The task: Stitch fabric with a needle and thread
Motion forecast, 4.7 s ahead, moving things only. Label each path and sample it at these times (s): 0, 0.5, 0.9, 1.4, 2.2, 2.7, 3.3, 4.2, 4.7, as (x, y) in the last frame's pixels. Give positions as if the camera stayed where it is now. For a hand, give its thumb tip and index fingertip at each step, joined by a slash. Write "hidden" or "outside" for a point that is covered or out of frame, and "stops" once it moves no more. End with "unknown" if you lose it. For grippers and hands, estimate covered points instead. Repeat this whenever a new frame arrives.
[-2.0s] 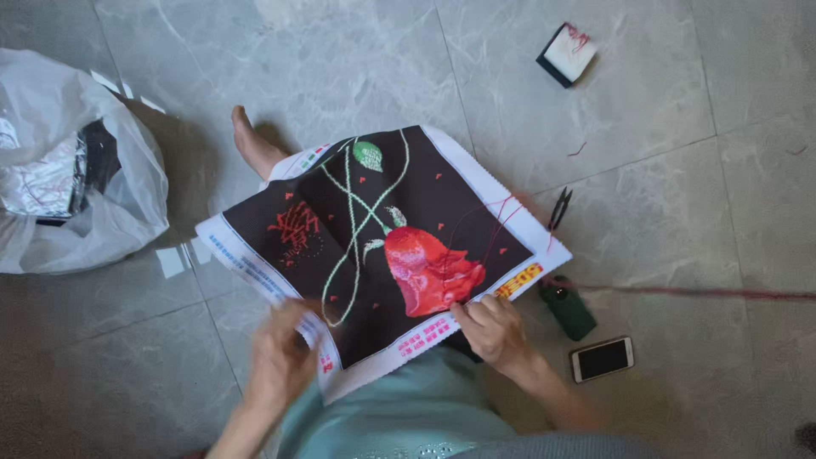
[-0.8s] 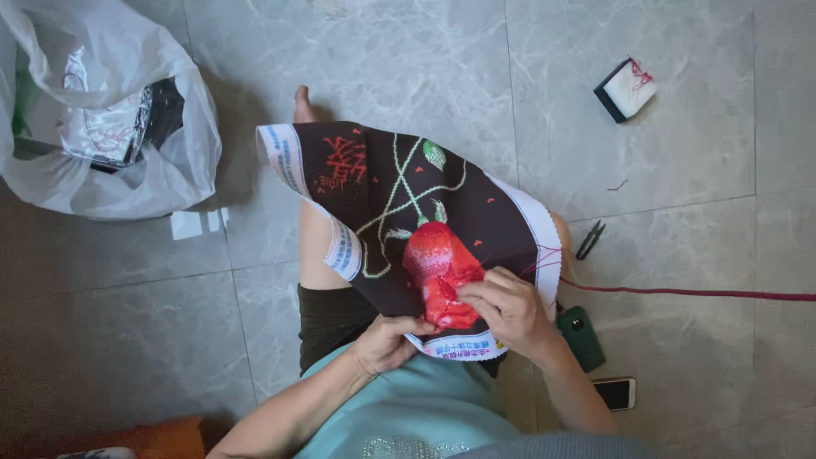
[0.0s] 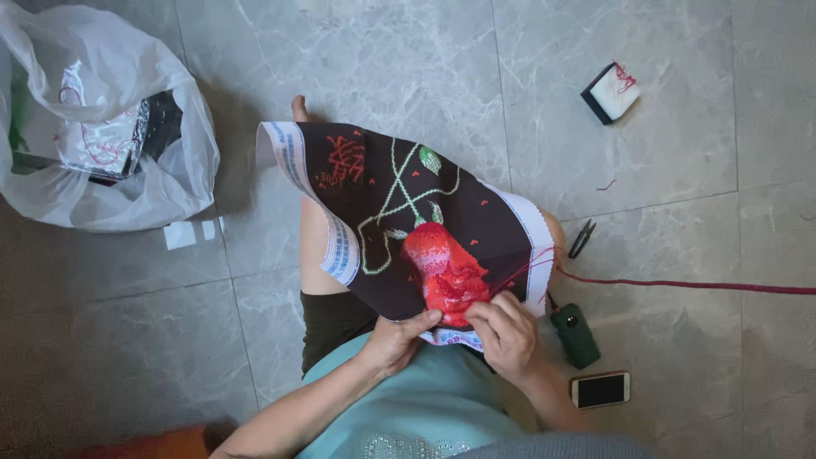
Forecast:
black cross-stitch fabric with red rose: (411, 236) (414, 236) (412, 227) (438, 216) (426, 235) (405, 257) (429, 239) (418, 227) (438, 238)
needle with red thread: (464, 314) (467, 332) (480, 317) (520, 289) (517, 285) (513, 289) (535, 300) (520, 281) (559, 289)
left hand: (440, 313)/(438, 293) (447, 318)/(437, 329) (436, 305)/(444, 287) (428, 281)/(418, 256) (379, 259)/(393, 266) (370, 332)/(376, 317) (457, 288)/(447, 289) (453, 284)/(451, 293) (478, 283)/(481, 289)
right hand: (469, 312)/(471, 314) (475, 344)/(473, 333) (489, 321)/(486, 316) (527, 291)/(520, 289) (519, 288)/(514, 289) (517, 292)/(512, 292) (542, 303)/(537, 304) (530, 282)/(528, 281) (564, 296)/(570, 294)

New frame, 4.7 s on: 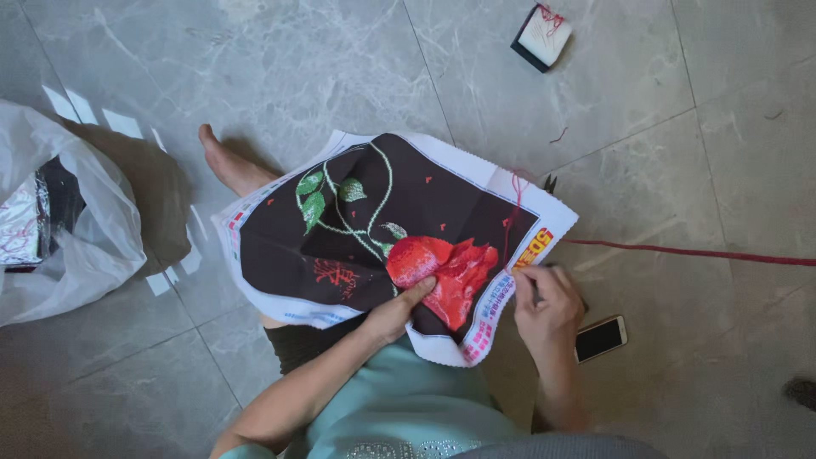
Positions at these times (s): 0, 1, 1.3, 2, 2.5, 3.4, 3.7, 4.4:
needle with red thread: (511, 268) (472, 315) (453, 303) (451, 293) stops
left hand: (439, 274)/(445, 279) (440, 302)/(451, 302) (445, 297)/(455, 293) (449, 294)/(465, 296) (447, 291)/(456, 284) (444, 292)/(456, 286) (447, 292)/(461, 287) (444, 285)/(458, 284)
right hand: (518, 273)/(524, 270) (485, 327)/(476, 319) (462, 316)/(455, 306) (462, 307)/(454, 296) stops

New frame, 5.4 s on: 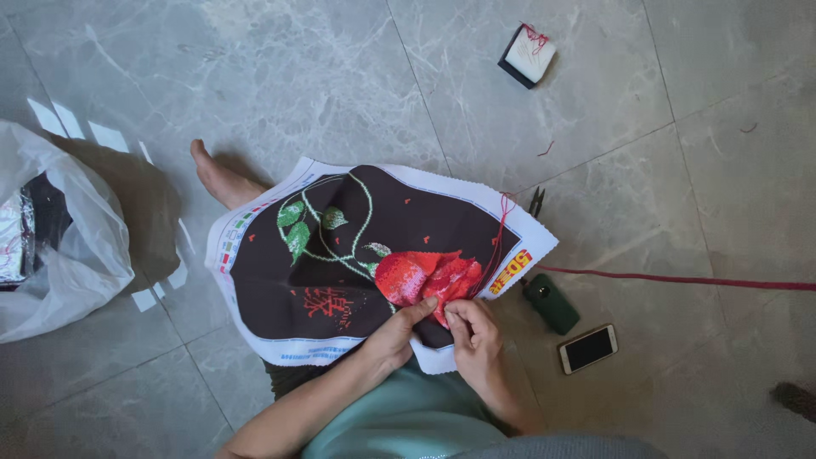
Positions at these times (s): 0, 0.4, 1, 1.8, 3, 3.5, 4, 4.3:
black cross-stitch fabric with red rose: (375, 261) (373, 260) (366, 262) (354, 260) stops
needle with red thread: (444, 306) (444, 306) (440, 307) (421, 302) stops
left hand: (436, 299)/(444, 298) (437, 301)/(443, 299) (430, 301)/(438, 297) (415, 295)/(422, 288) (419, 302)/(427, 298) (419, 299)/(424, 297) (419, 300)/(428, 290) (419, 301)/(428, 289)
right hand: (453, 315)/(446, 314) (453, 314)/(446, 313) (448, 314)/(442, 313) (430, 307)/(423, 309) stops

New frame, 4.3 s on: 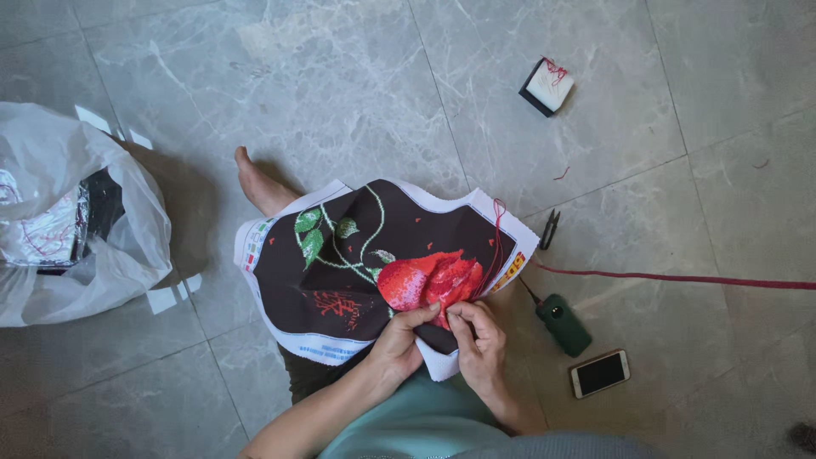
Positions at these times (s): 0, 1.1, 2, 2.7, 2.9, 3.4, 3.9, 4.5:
right hand: (455, 317)/(448, 313) (457, 322)/(452, 314) (461, 318)/(451, 312) (460, 316)/(452, 316) (461, 316)/(453, 315) (460, 321)/(459, 313) (462, 323)/(457, 319) (463, 327)/(460, 324)

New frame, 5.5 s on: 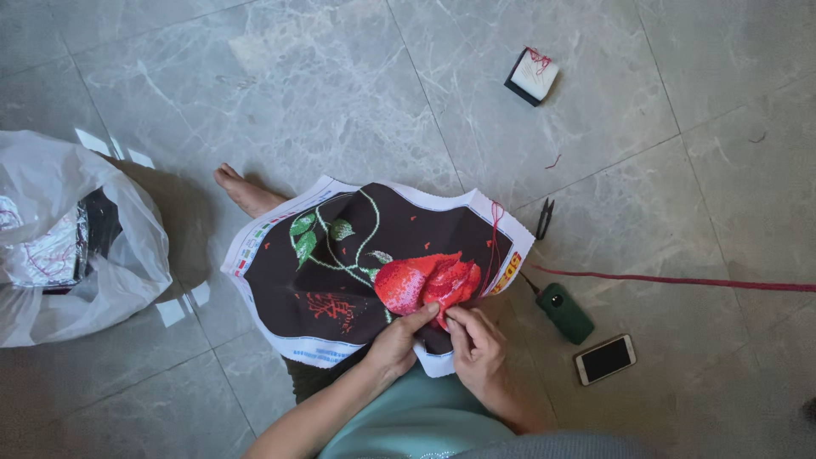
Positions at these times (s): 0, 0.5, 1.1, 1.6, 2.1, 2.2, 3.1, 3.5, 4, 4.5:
needle with red thread: (444, 310) (445, 308) (444, 310) (443, 310) (445, 317) (445, 316) (433, 244) (431, 176) (436, 238) (441, 286)
left hand: (436, 306)/(445, 303) (436, 305)/(447, 303) (437, 308)/(445, 303) (437, 307)/(443, 304) (440, 311)/(447, 305) (441, 315)/(451, 309) (434, 296)/(442, 306) (431, 299)/(437, 306) (434, 297)/(439, 305) (440, 326)/(442, 322)
right hand: (454, 321)/(448, 311) (456, 325)/(449, 311) (456, 322)/(447, 312) (454, 321)/(448, 312) (452, 322)/(453, 320) (452, 320)/(454, 317) (439, 246)/(433, 253) (451, 106)/(443, 110) (544, 10)/(529, 5) (450, 300)/(437, 290)

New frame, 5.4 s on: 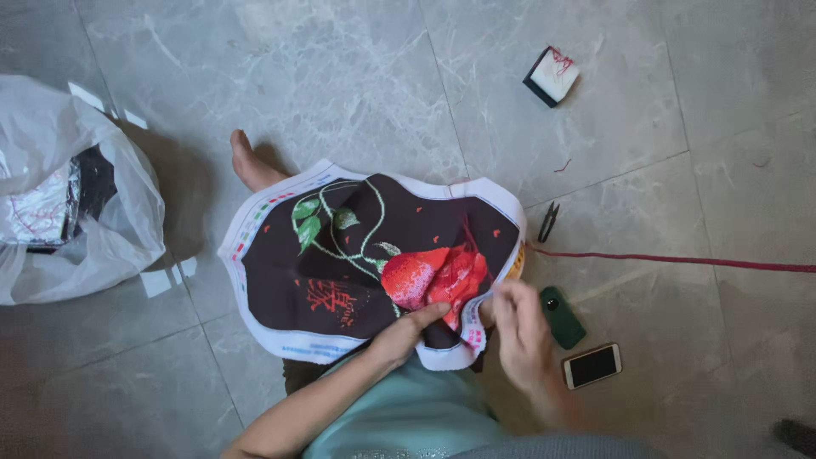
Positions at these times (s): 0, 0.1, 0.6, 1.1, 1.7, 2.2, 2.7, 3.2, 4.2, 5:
needle with red thread: (493, 288) (469, 318) (463, 305) (461, 302) (462, 301) (464, 301) (460, 302) (460, 305) (461, 311) (443, 247)
right hand: (497, 299)/(489, 288) (483, 322)/(475, 315) (470, 317)/(467, 305) (470, 318)/(465, 304) (471, 315)/(461, 302) (474, 313)/(465, 302) (471, 313)/(461, 305) (470, 315)/(464, 308) (467, 315)/(470, 309) (455, 237)/(450, 241)

